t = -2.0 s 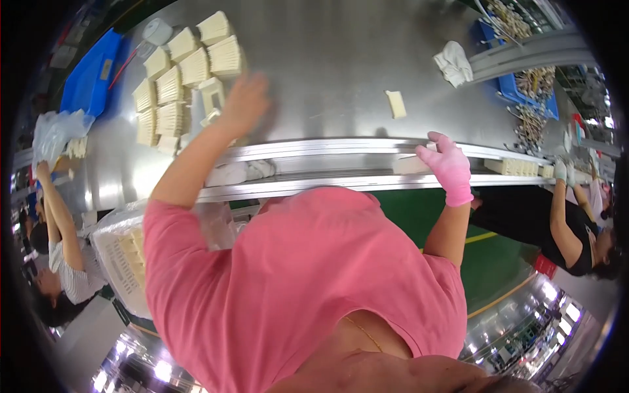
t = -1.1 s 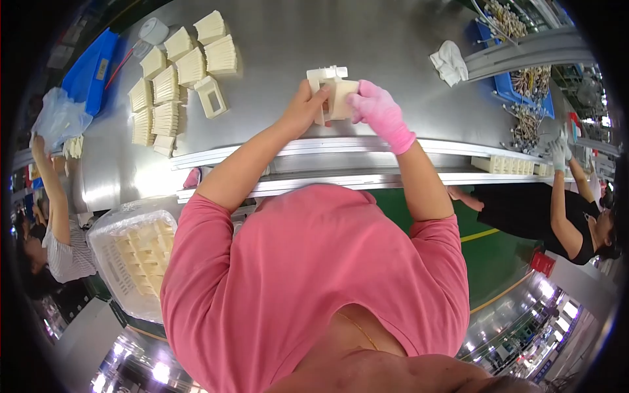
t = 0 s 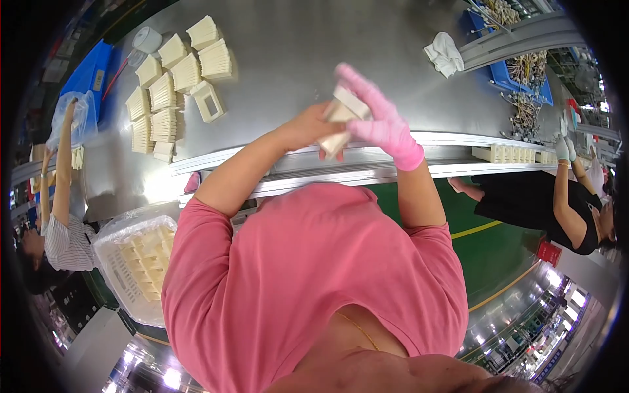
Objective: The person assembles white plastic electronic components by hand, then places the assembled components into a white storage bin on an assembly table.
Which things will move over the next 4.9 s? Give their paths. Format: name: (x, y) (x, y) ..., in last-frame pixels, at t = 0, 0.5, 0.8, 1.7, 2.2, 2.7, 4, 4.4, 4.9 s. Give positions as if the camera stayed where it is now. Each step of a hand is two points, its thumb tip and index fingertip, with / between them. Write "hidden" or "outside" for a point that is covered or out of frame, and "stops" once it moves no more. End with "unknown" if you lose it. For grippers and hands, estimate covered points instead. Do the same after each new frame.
white plastic housing: (341, 122) (453, 187) hidden hidden hidden hidden hidden hidden hidden
row of white plastic housings: hidden hidden hidden (200, 257) (201, 257) (201, 257) (173, 295) (130, 227) (280, 94)
left hand: (350, 122)/(353, 117) (325, 110)/(328, 109) (284, 127)/(284, 124) (202, 289)/(210, 280) (199, 277)/(205, 267) (198, 276)/(203, 267) (172, 315)/(172, 311) (120, 242)/(123, 234) (260, 82)/(251, 84)
right hand: (350, 122)/(350, 70) (467, 151)/(481, 135) (411, 88)/(408, 69) (170, 240)/(174, 226) (181, 233)/(188, 219) (181, 236)/(188, 225) (159, 273)/(153, 253) (133, 188)/(130, 170) (318, 83)/(313, 79)

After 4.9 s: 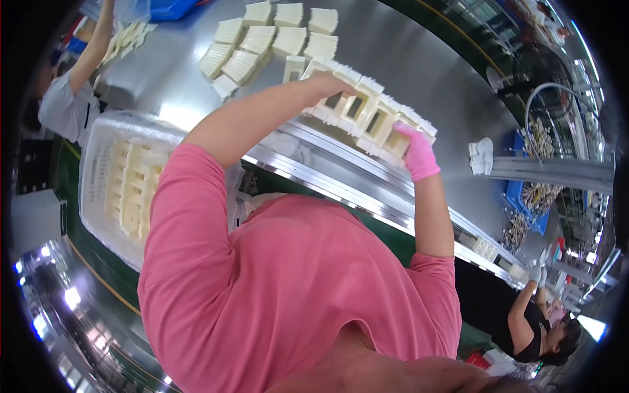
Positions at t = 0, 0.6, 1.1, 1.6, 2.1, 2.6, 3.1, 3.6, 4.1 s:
row of white plastic housings: (369, 113) (341, 116) stops
stack of cream insert plates: (320, 47) (320, 47) (320, 47) (329, 54) (363, 41) (434, 107) (451, 152) (462, 158) (458, 168)
white plastic housing: hidden hidden hidden hidden hidden (402, 143) (401, 146) (400, 148) (426, 136)
left hand: (364, 95)/(345, 89) (315, 83)/(318, 92) (308, 59)/(327, 34) (319, 72)/(333, 40) (356, 63)/(344, 24) (417, 120)/(410, 90) (434, 169)/(431, 164) (393, 155)/(400, 150) (424, 112)/(434, 140)
right hand: (398, 125)/(393, 119) (382, 150)/(384, 149) (387, 140)/(386, 140) (385, 141)/(385, 139) (387, 132)/(384, 130) (421, 128)/(428, 123) (435, 146)/(447, 147) (446, 153)/(454, 155) (444, 163)/(455, 161)

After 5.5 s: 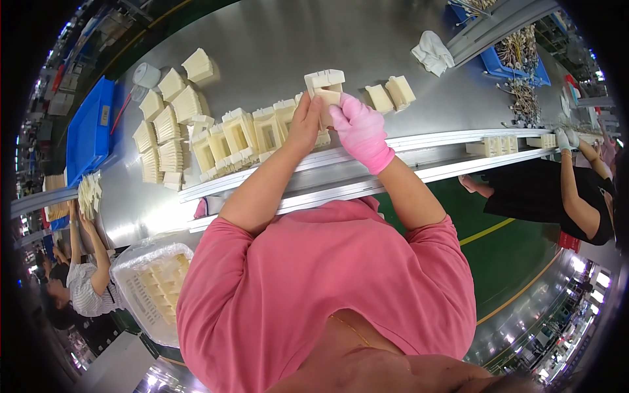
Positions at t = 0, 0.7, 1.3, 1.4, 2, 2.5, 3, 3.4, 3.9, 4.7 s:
white plastic housing: (325, 94) (338, 107) (448, 149) (470, 149) (470, 149) (470, 149) (470, 149) (470, 149) (470, 149) hidden
white plastic housing: hidden (309, 114) (310, 117) (312, 117) (315, 93) (317, 97) (328, 93) (330, 95) (336, 105) (458, 150)
cream plastic insert plate: hidden hidden hidden (380, 99) (376, 95) (356, 100) (331, 105) (328, 104) (337, 109) hidden
left hand: (315, 95)/(324, 89) (337, 110)/(341, 104) (299, 130)/(306, 131) (299, 133)/(305, 134) (309, 85)/(313, 90) (314, 90)/(312, 91) (321, 95)/(324, 87) (329, 97)/(329, 88) (340, 108)/(336, 97) (304, 100)/(299, 89)
right hand: (334, 108)/(338, 102) (354, 121)/(347, 103) (430, 130)/(443, 119) (407, 113)/(415, 104) (373, 93)/(377, 89) (356, 93)/(363, 100) (336, 105)/(338, 87) (335, 110)/(334, 95) (350, 114)/(336, 104) (400, 107)/(405, 94)

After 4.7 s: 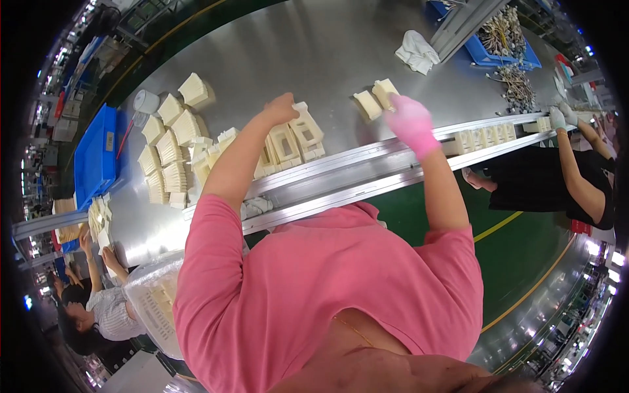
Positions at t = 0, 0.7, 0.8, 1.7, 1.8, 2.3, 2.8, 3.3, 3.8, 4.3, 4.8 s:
white plastic housing: (305, 125) (309, 110) (310, 109) (313, 102) (314, 106) (348, 137) (440, 150) stops
white plastic housing: hidden hidden hidden hidden hidden (307, 133) (312, 144) (317, 115) (319, 110) (323, 114) (341, 140)
cream plastic insert plate: hidden (333, 115) (330, 116) (317, 114) (315, 114) hidden hidden hidden hidden hidden hidden
cream plastic insert plate: hidden hidden hidden hidden hidden hidden hidden (383, 89) (324, 121) (321, 119) hidden
left hand: (296, 114)/(291, 104) (304, 105)/(306, 106) (308, 105)/(311, 107) (309, 105)/(313, 98) (312, 106)/(315, 100) (355, 137)/(358, 137) (317, 141)/(320, 140) (314, 105)/(317, 106) (310, 110)/(318, 107) (321, 114)/(322, 106) (345, 137)/(349, 136)
right hand: (387, 111)/(392, 97) (341, 107)/(341, 112) (337, 111)/(338, 115) (323, 118)/(325, 103) (322, 122)/(322, 111) (365, 136)/(352, 91) (426, 118)/(433, 100) (383, 89)/(391, 84) (327, 121)/(334, 115) (327, 129)/(330, 122) (352, 127)/(345, 86)

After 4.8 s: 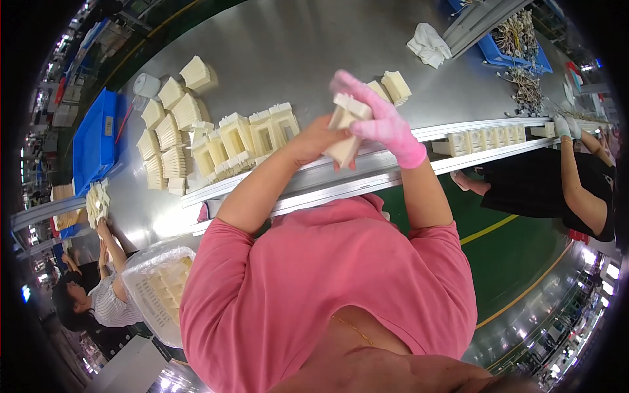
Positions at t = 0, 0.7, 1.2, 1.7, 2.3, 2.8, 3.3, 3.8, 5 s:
white plastic housing: (346, 130) (455, 143) (455, 143) (455, 143) (455, 143) hidden hidden hidden hidden
white plastic housing: (285, 123) (304, 102) (317, 105) (317, 93) (325, 103) (391, 156) (448, 144) stops
white plastic housing: hidden (283, 135) (283, 135) (283, 135) (283, 135) (283, 135) (327, 126) (309, 114) (337, 116)
cream plastic insert plate: hidden hidden (368, 91) (324, 104) (327, 108) hidden hidden hidden hidden
cream plastic insert plate: hidden hidden hidden hidden hidden hidden (390, 83) (354, 98) (334, 120)
left hand: (350, 127)/(354, 126) (295, 90)/(302, 79) (314, 93)/(318, 95) (309, 94)/(318, 89) (328, 102)/(327, 91) (331, 118)/(336, 115) (319, 117)/(318, 114) (310, 101)/(316, 100) (343, 118)/(347, 114)
right hand: (358, 118)/(352, 74) (416, 89)/(416, 73) (368, 90)/(374, 90) (331, 105)/(332, 90) (345, 118)/(333, 96) (397, 140)/(400, 110) (397, 82)/(402, 74) (359, 94)/(362, 99) (359, 108)/(356, 72)

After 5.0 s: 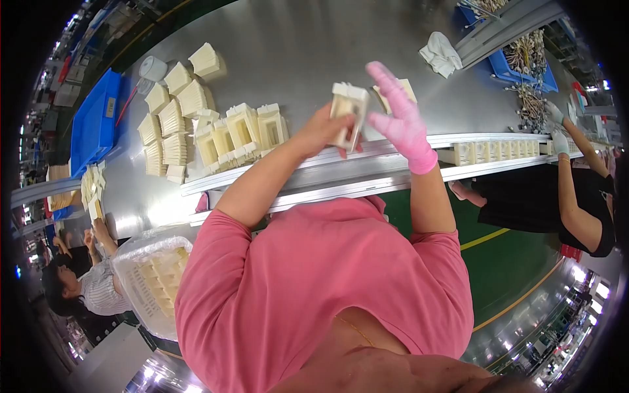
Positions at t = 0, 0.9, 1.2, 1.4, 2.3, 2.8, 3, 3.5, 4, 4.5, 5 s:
white plastic housing: (347, 116) (471, 151) (471, 151) (471, 151) (471, 151) (471, 151) hidden hidden hidden hidden hidden
white plastic housing: (272, 125) (275, 127) (307, 120) (314, 96) (330, 96) (357, 144) (412, 158) (458, 151) stops
white plastic housing: hidden hidden hidden (269, 125) (269, 125) (269, 125) (269, 125) (307, 101) (315, 107) (327, 92) (331, 92)
cream plastic insert plate: hidden hidden hidden (397, 82) (326, 100) hidden hidden hidden hidden hidden hidden
cream plastic insert plate: hidden hidden hidden hidden hidden hidden (385, 97) (378, 92) (353, 106) (330, 104) (331, 105)
left hand: (354, 118)/(358, 115) (267, 137)/(280, 141) (299, 117)/(304, 111) (317, 92)/(319, 90) (329, 97)/(330, 89) (354, 137)/(359, 135) (303, 113)/(304, 94) (294, 94)/(300, 83) (318, 96)/(321, 101) (317, 94)/(325, 91) (320, 95)/(326, 87)
right hand: (373, 110)/(373, 73) (425, 98)/(426, 86) (398, 87)/(406, 81) (394, 86)/(401, 82) (334, 115)/(331, 101) (373, 146)/(358, 97) (415, 143)/(424, 122) (380, 95)/(386, 94) (361, 103)/(361, 106) (335, 107)/(339, 96) (335, 108)/(338, 96)

